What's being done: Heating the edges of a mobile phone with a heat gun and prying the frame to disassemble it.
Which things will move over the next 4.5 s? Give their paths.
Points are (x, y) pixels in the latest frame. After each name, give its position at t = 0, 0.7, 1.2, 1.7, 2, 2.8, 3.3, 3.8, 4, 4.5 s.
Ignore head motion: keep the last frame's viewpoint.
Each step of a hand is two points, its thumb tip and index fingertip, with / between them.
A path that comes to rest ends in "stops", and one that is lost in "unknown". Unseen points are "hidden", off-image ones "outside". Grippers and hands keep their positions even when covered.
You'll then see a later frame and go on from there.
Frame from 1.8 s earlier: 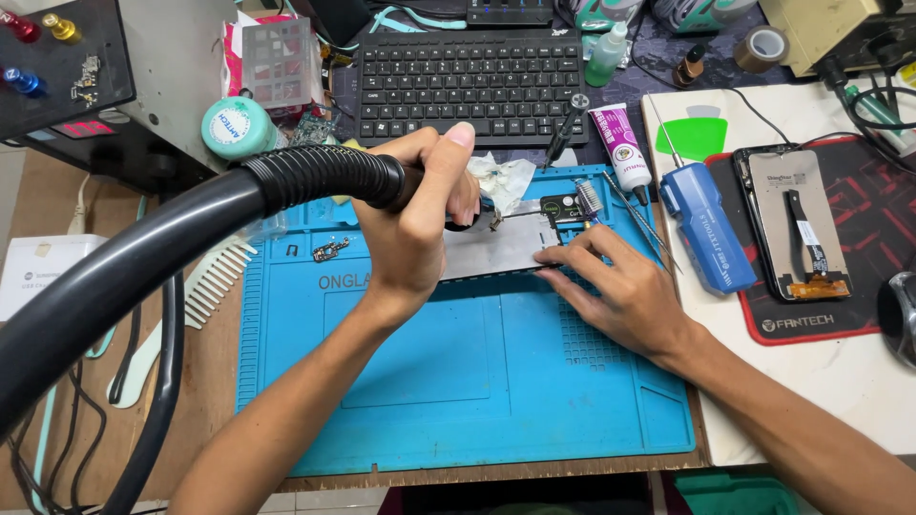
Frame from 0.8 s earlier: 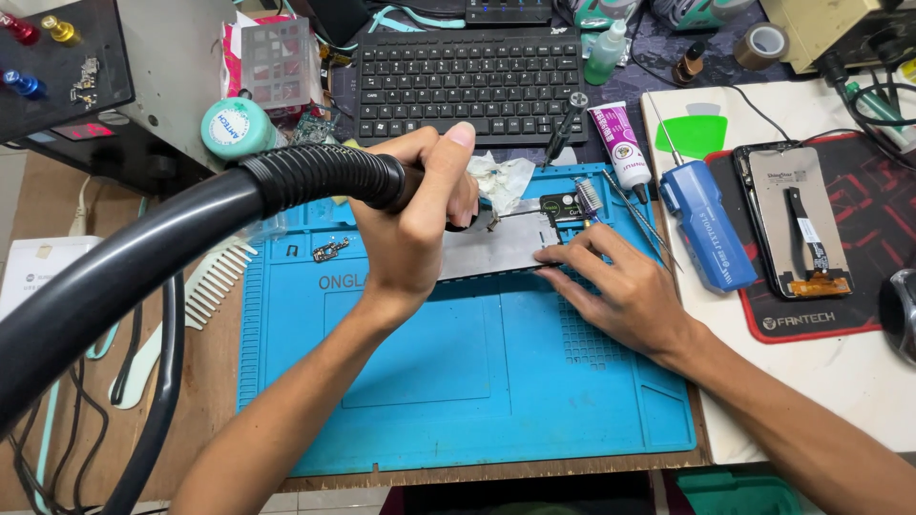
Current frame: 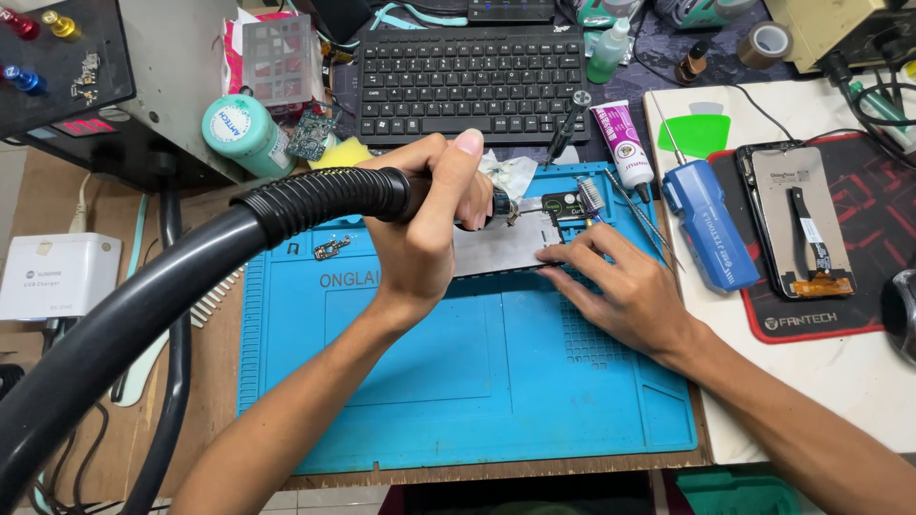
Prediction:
black heat gun with hose: (417, 196) (414, 186) (402, 177) (395, 168) (396, 168) (397, 167) (399, 168) (399, 167) (400, 167) (390, 166)
left hand: (476, 139)/(467, 223) (477, 131)/(461, 220) (461, 118)/(455, 206) (453, 114)/(452, 193) (455, 115)/(454, 194) (454, 113)/(451, 191) (456, 115)/(455, 193) (454, 113)/(454, 192) (453, 112)/(453, 191) (448, 111)/(445, 189)

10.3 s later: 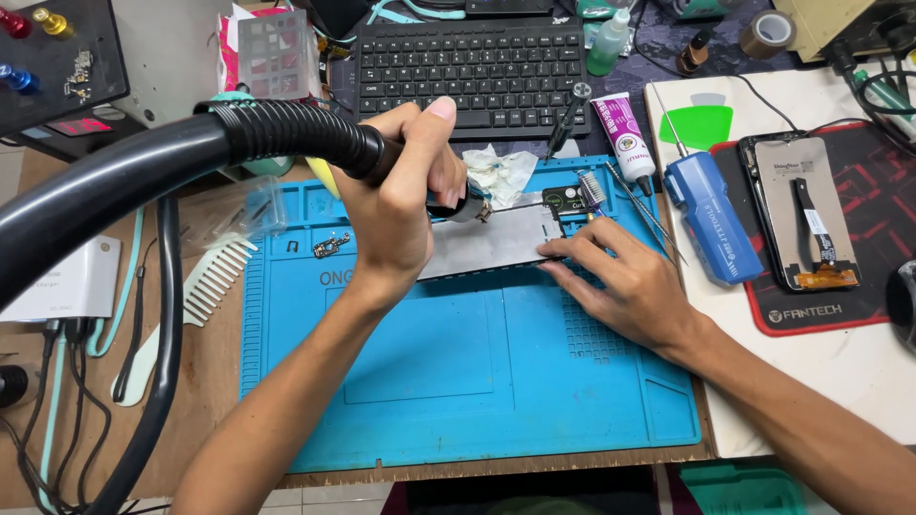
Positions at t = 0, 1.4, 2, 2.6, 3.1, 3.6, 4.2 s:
black heat gun with hose: (386, 159) (388, 165) (370, 178) (139, 360) (44, 407) outside outside
left hand: (451, 107)/(447, 192) (448, 106)/(444, 187) (211, 160)/(351, 147) outside/(76, 355) outside outside outside
right hand: (551, 263)/(544, 250) (547, 267)/(544, 251) (539, 286)/(537, 265) (542, 270)/(500, 249) (374, 197)/(300, 199) (213, 427)/(174, 420) (208, 415)/(185, 434)

